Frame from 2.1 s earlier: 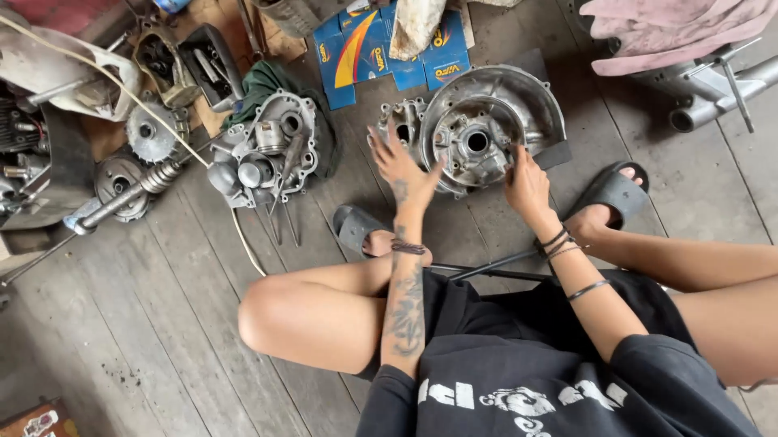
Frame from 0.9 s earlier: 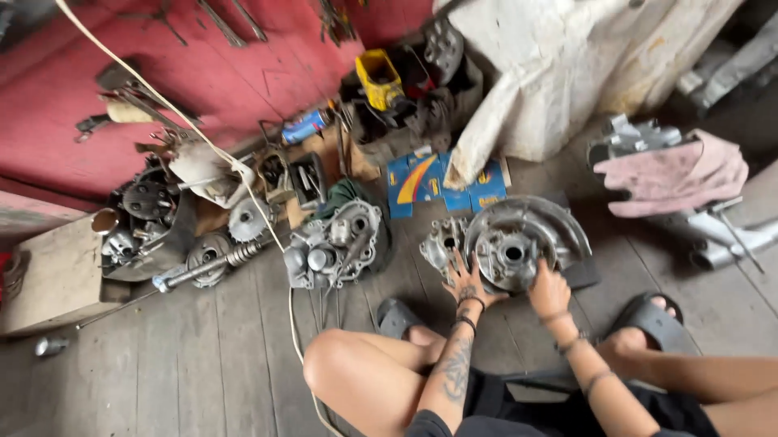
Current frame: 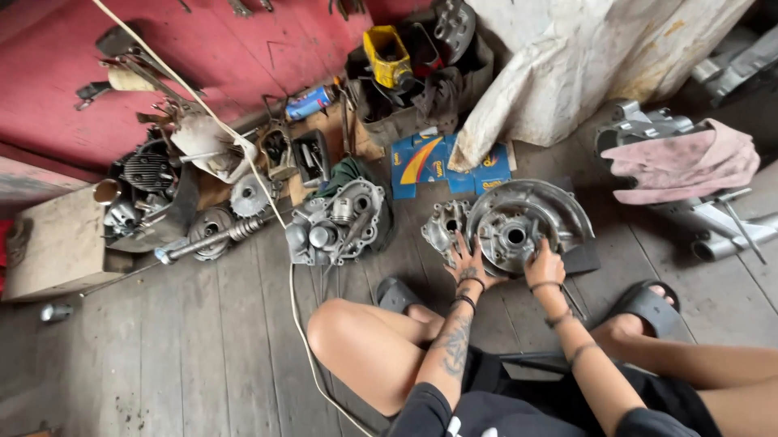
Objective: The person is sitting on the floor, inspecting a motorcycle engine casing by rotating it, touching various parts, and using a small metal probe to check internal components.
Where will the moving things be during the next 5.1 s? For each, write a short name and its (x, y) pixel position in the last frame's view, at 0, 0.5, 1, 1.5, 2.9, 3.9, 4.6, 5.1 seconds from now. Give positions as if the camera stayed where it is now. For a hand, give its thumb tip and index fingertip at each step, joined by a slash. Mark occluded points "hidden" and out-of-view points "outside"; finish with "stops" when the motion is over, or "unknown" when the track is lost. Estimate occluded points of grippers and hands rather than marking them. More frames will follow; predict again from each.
small dark-handled wire brush: (537, 246) (541, 262) (551, 242) (543, 257) (542, 261) (535, 259) (534, 262) (532, 267)
right hand: (537, 260)/(542, 250) (539, 266)/(544, 254) (545, 249)/(551, 239) (541, 262)/(545, 251) (543, 278)/(546, 265) (532, 272)/(537, 264) (529, 271)/(535, 267) (528, 277)/(536, 271)

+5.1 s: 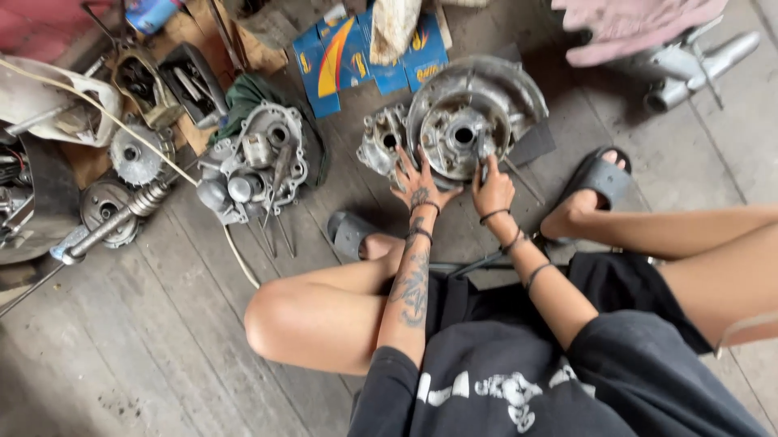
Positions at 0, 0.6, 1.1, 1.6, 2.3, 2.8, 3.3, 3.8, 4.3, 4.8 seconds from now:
small dark-handled wire brush: (483, 158) (481, 161) (481, 156) (484, 160) (534, 172) (535, 171) (534, 167) (537, 164) (530, 164) (528, 167)
left hand: (462, 192)/(419, 150) (457, 198)/(421, 157) (462, 197)/(421, 154) (464, 196)/(421, 155) (469, 187)/(445, 158) (494, 165)/(469, 125) (494, 166)/(479, 128) (459, 191)/(470, 169) (463, 184)/(460, 173) (449, 198)/(448, 177)
right hand: (480, 170)/(487, 161) (477, 171)/(485, 159) (476, 175)/(485, 159) (482, 170)/(488, 162) (536, 160)/(535, 156) (542, 154)/(537, 150) (539, 155)/(534, 150) (541, 150)/(536, 145) (534, 150)/(529, 146) (533, 153)/(530, 150)

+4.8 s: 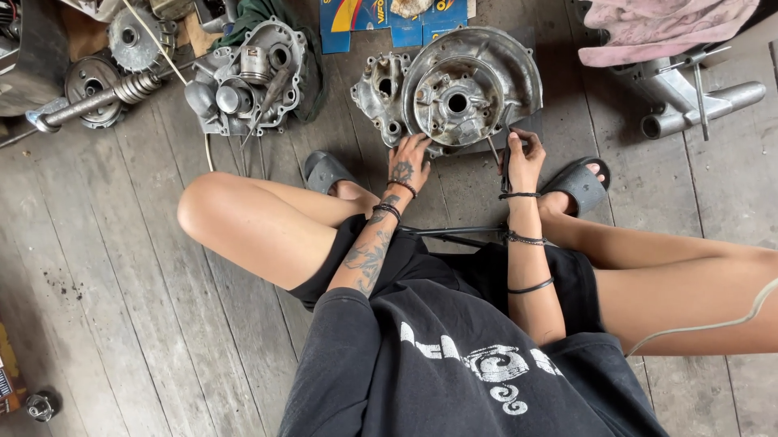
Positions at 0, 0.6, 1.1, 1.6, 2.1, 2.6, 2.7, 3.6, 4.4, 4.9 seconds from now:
round silver engine casing half: (455, 92) (447, 96) (447, 92) (456, 101) (458, 102) (458, 110) (460, 103) (461, 100) (460, 99) (459, 105)
small dark-handled wire brush: (508, 148) (529, 129) (468, 134) (454, 130) (444, 121) (442, 140) (439, 136) (465, 125) (447, 101) (451, 115)
left hand: (428, 164)/(431, 143) (433, 185)/(432, 153) (427, 173)/(431, 144) (431, 163)/(388, 122) (424, 161)/(400, 127) (419, 166)/(402, 136) (419, 161)/(404, 134) (433, 159)/(404, 132) stops
right hand: (516, 135)/(513, 132) (536, 128)/(537, 125) (471, 153)/(473, 136) (453, 142)/(452, 130) (438, 126)/(438, 116) (434, 145)/(438, 132) (433, 144)/(439, 130) (464, 136)/(465, 128) (445, 124)/(447, 111) (455, 128)/(455, 115)

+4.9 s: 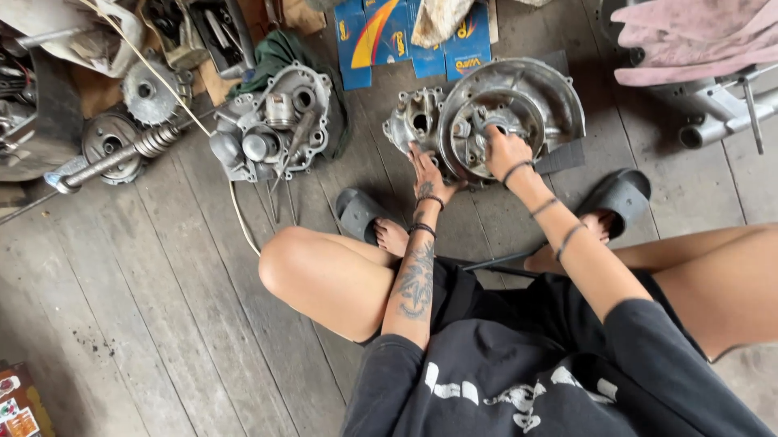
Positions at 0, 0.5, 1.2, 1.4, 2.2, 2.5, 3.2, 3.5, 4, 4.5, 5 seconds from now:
small dark-handled wire brush: (484, 131) (482, 123) (494, 122) (502, 125) (504, 136) (476, 122) (483, 116) (482, 119) (485, 121) (473, 124) (482, 120)
right hand: (490, 144)/(488, 130) (487, 146)/(485, 131) (488, 134)/(498, 131) (501, 131)/(498, 133) (504, 139)/(501, 135) (483, 141)/(480, 128) (488, 130)/(493, 125) (489, 134)/(492, 127) (488, 139)/(486, 128) (482, 144)/(477, 127) (482, 141)/(483, 132)

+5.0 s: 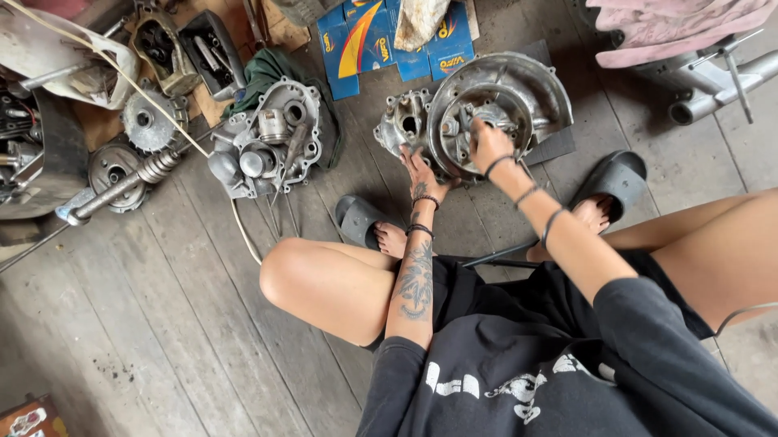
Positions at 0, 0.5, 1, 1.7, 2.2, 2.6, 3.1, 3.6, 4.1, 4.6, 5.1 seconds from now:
small dark-handled wire brush: (472, 123) (471, 134) (487, 156) (495, 112) (525, 133) (508, 110) (500, 113) (529, 154) (495, 165) (543, 148) (537, 150)
left hand: (459, 181)/(420, 151) (460, 183)/(422, 152) (462, 182)/(423, 151) (461, 184)/(421, 152) (460, 183)/(420, 149) (465, 176)/(420, 149) (463, 175)/(419, 147) (459, 176)/(416, 148) (457, 175)/(420, 156) (454, 171)/(418, 158) (458, 163)/(424, 135)
right hand: (473, 144)/(473, 135) (474, 150)/(472, 136) (487, 164)/(490, 150) (497, 124)/(497, 114) (536, 151)/(532, 139) (513, 124)/(510, 116) (503, 125)/(499, 121) (543, 163)/(546, 153) (496, 188)/(498, 173) (544, 156)/(542, 143) (539, 159)/(540, 147)

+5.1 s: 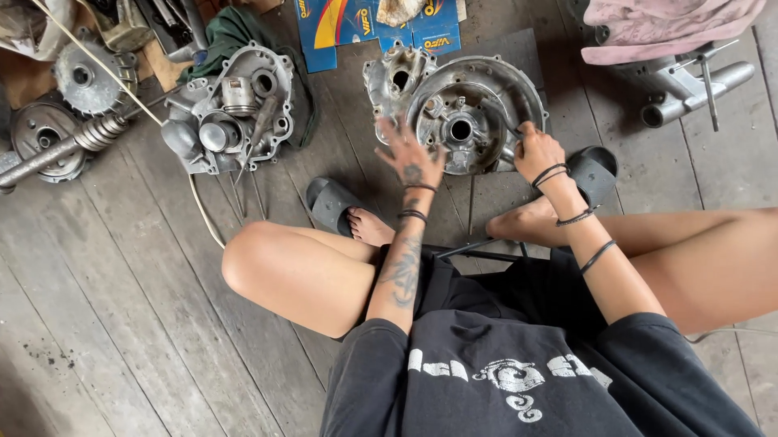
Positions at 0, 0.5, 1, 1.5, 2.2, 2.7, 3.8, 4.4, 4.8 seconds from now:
small dark-handled wire brush: (518, 136) (502, 134) (513, 143) (505, 143) (516, 152) (504, 148) stops
left hand: (439, 145)/(406, 113) (487, 146)/(451, 112) (486, 146)/(458, 119) stops
right hand: (520, 146)/(521, 133) (503, 143)/(502, 132) (512, 145)/(511, 137) (511, 148)/(508, 136) (515, 156)/(513, 145) (509, 152)/(508, 142) (507, 147)/(506, 137) (508, 150)/(507, 138) (512, 152)/(512, 141)

